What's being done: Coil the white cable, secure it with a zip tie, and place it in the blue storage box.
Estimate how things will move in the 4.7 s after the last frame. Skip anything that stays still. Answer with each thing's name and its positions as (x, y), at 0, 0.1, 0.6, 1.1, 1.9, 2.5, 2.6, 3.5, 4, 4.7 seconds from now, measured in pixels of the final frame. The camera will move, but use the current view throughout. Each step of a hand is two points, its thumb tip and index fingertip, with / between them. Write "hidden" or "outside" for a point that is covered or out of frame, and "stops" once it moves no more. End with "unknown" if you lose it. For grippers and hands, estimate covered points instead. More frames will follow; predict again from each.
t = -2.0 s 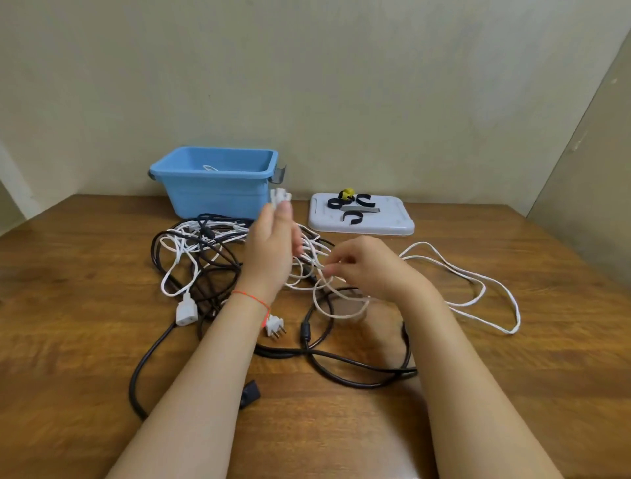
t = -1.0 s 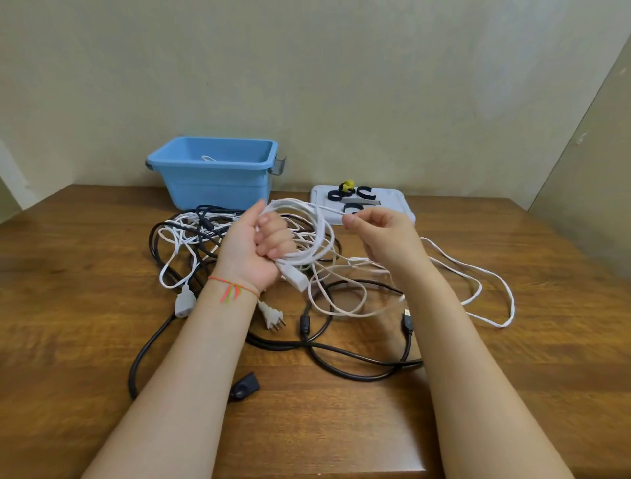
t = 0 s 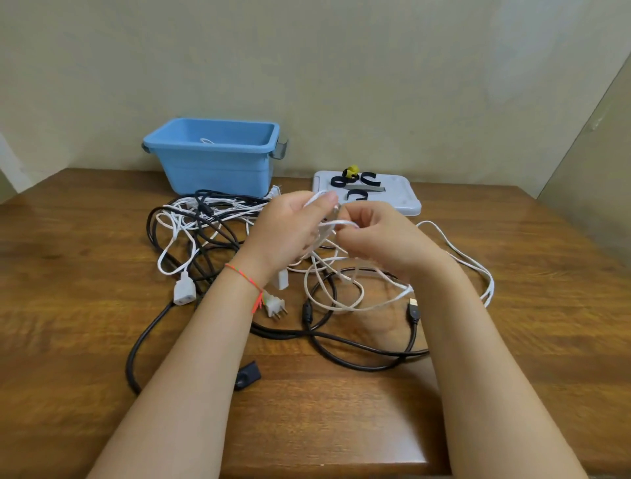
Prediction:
white extension cable: (320, 225) (320, 228) (309, 231) (261, 195) (339, 273) (262, 200) (281, 207) (335, 235) (289, 222) (287, 176)
left hand: (329, 191)/(315, 224) (342, 213)/(324, 233) (284, 185)/(274, 213) (233, 172)/(249, 189) (344, 217)/(329, 250) (229, 168)/(249, 189) (269, 165)/(285, 188) (301, 174)/(309, 212) (240, 193)/(247, 206) (293, 167)/(298, 195)
right hand: (340, 238)/(350, 237) (359, 214)/(376, 215) (336, 220)/(346, 230) (339, 230)/(343, 244) (350, 189)/(359, 186) (330, 242)/(341, 249) (306, 252)/(315, 261) (343, 192)/(333, 206) (355, 226)/(349, 228) (305, 226)/(307, 236)

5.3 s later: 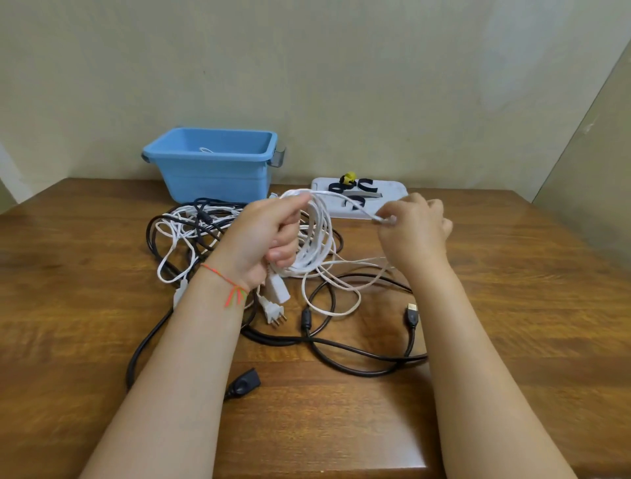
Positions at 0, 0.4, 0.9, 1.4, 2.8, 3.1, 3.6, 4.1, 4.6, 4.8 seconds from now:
white extension cable: (311, 233) (327, 257) (273, 224) (277, 177) (278, 223) (303, 241) (267, 198) (302, 207) (277, 213) (259, 211)
left hand: (311, 197)/(290, 223) (327, 215)/(290, 240) (220, 188)/(230, 215) (305, 180)/(299, 202) (285, 197)/(283, 220) (333, 216)/(319, 251) (282, 190)/(266, 221) (330, 192)/(290, 236) (222, 184)/(234, 218) (213, 187)/(228, 207)
right hand: (383, 221)/(370, 219) (342, 211)/(352, 236) (339, 250)/(325, 248) (313, 243)/(295, 240) (301, 235)/(302, 243) (307, 215)/(336, 234) (338, 213)/(344, 216) (340, 192)/(342, 224) (340, 231)/(341, 219) (335, 233)/(334, 221)

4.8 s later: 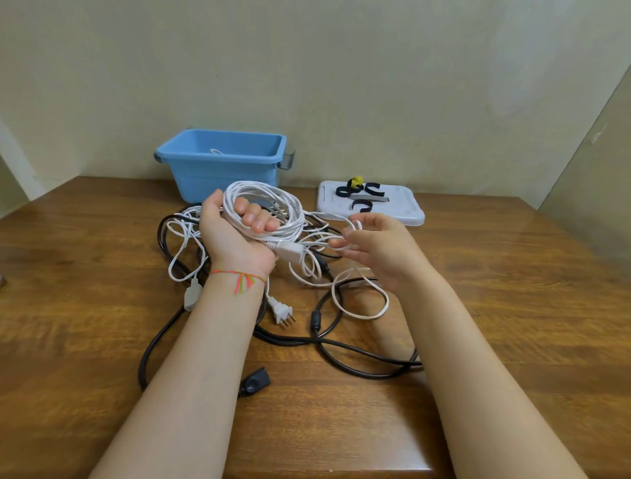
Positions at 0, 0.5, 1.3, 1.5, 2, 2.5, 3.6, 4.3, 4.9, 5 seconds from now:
white extension cable: (271, 212) (304, 189) (298, 169) (310, 177) (315, 175) (291, 233) (324, 201) (340, 198) (336, 251) (337, 253)
left hand: (227, 188)/(241, 208) (324, 196)/(324, 209) (322, 177)/(317, 190) (327, 184)/(317, 202) (330, 167)/(307, 189) (306, 190)/(284, 214) (299, 149)/(279, 194) (329, 161)/(329, 184) (337, 200)/(338, 219) (341, 198)/(343, 219)
right hand: (345, 235)/(344, 224) (321, 264)/(315, 258) (309, 253)/(306, 267) (317, 226)/(319, 248) (393, 185)/(389, 174) (368, 176)/(379, 219) (323, 190)/(315, 204) (368, 161)/(343, 195) (342, 162)/(335, 212) (336, 165)/(342, 210)

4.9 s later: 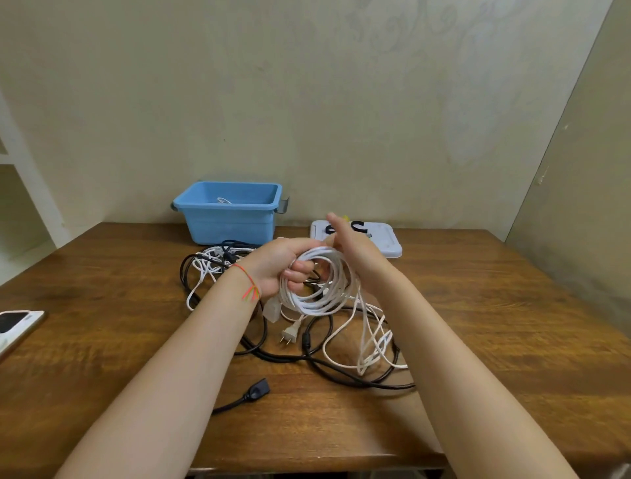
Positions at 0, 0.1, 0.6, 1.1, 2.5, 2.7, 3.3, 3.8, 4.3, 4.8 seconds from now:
white extension cable: (320, 281) (321, 283) (329, 275) (285, 241) (319, 268) (311, 261) (284, 254) (280, 241) (300, 242) (306, 255)
left hand: (321, 241)/(321, 256) (324, 240)/(325, 256) (326, 230)/(323, 251) (272, 201)/(280, 216) (336, 248)/(320, 274) (328, 252)/(320, 274) (295, 255)/(295, 263) (287, 235)/(290, 248) (312, 239)/(310, 253) (327, 261)/(307, 269)
right hand: (323, 213)/(320, 251) (319, 216)/(324, 249) (334, 215)/(320, 244) (319, 278)/(319, 277) (331, 261)/(327, 262) (332, 256)/(333, 250) (363, 253)/(362, 249) (346, 229)/(342, 236) (333, 262)/(326, 257) (348, 223)/(345, 231)

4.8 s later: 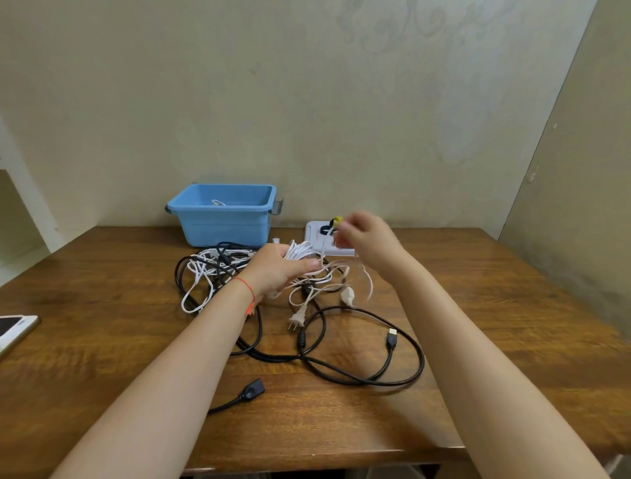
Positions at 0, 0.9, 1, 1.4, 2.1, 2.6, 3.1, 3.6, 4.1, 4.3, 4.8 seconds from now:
white extension cable: (300, 255) (287, 260) (293, 261) (302, 265) (309, 276) (274, 213) (291, 231) (283, 232) (281, 242) (287, 263) (297, 247)
left hand: (320, 261)/(301, 269) (287, 260)/(280, 267) (296, 262)/(287, 271) (303, 267)/(293, 276) (322, 248)/(317, 257) (285, 202)/(280, 214) (300, 214)/(292, 230) (297, 221)/(284, 237) (294, 227)/(286, 241) (302, 234)/(289, 249) (270, 204)/(276, 225)
right hand: (341, 223)/(338, 231) (406, 236)/(392, 244) (397, 255)/(396, 255) (347, 281)/(325, 281) (383, 239)/(375, 239) (363, 258)/(350, 263) (329, 260)/(323, 262) (331, 213)/(328, 223) (335, 217)/(326, 228) (345, 214)/(335, 227) (323, 242)/(326, 254)

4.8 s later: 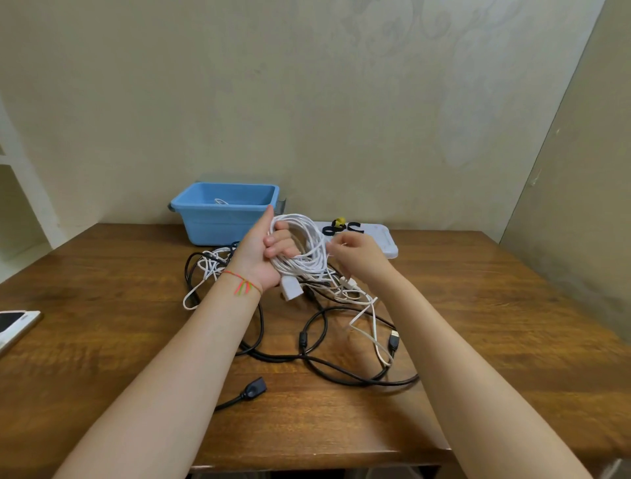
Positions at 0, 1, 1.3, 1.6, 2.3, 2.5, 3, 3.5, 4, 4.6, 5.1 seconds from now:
white extension cable: (301, 247) (300, 266) (264, 207) (290, 197) (283, 220) (288, 245) (288, 230) (296, 223) (306, 237) (340, 232) (334, 238)
left hand: (274, 204)/(281, 225) (314, 282)/(295, 287) (275, 200)/(273, 214) (306, 193)/(295, 208) (300, 223)/(294, 230) (307, 224)/(302, 230) (284, 189)/(295, 207) (318, 206)/(307, 240) (274, 183)/(277, 226) (338, 200)/(334, 221) (322, 225)/(325, 229)
right hand: (326, 242)/(329, 255) (332, 259)/(320, 263) (358, 236)/(353, 240) (328, 224)/(318, 217) (340, 194)/(331, 213) (370, 229)/(358, 235) (318, 245)/(317, 260) (312, 246)/(303, 250) (329, 202)/(321, 231) (343, 219)/(340, 226) (358, 217)/(358, 231)

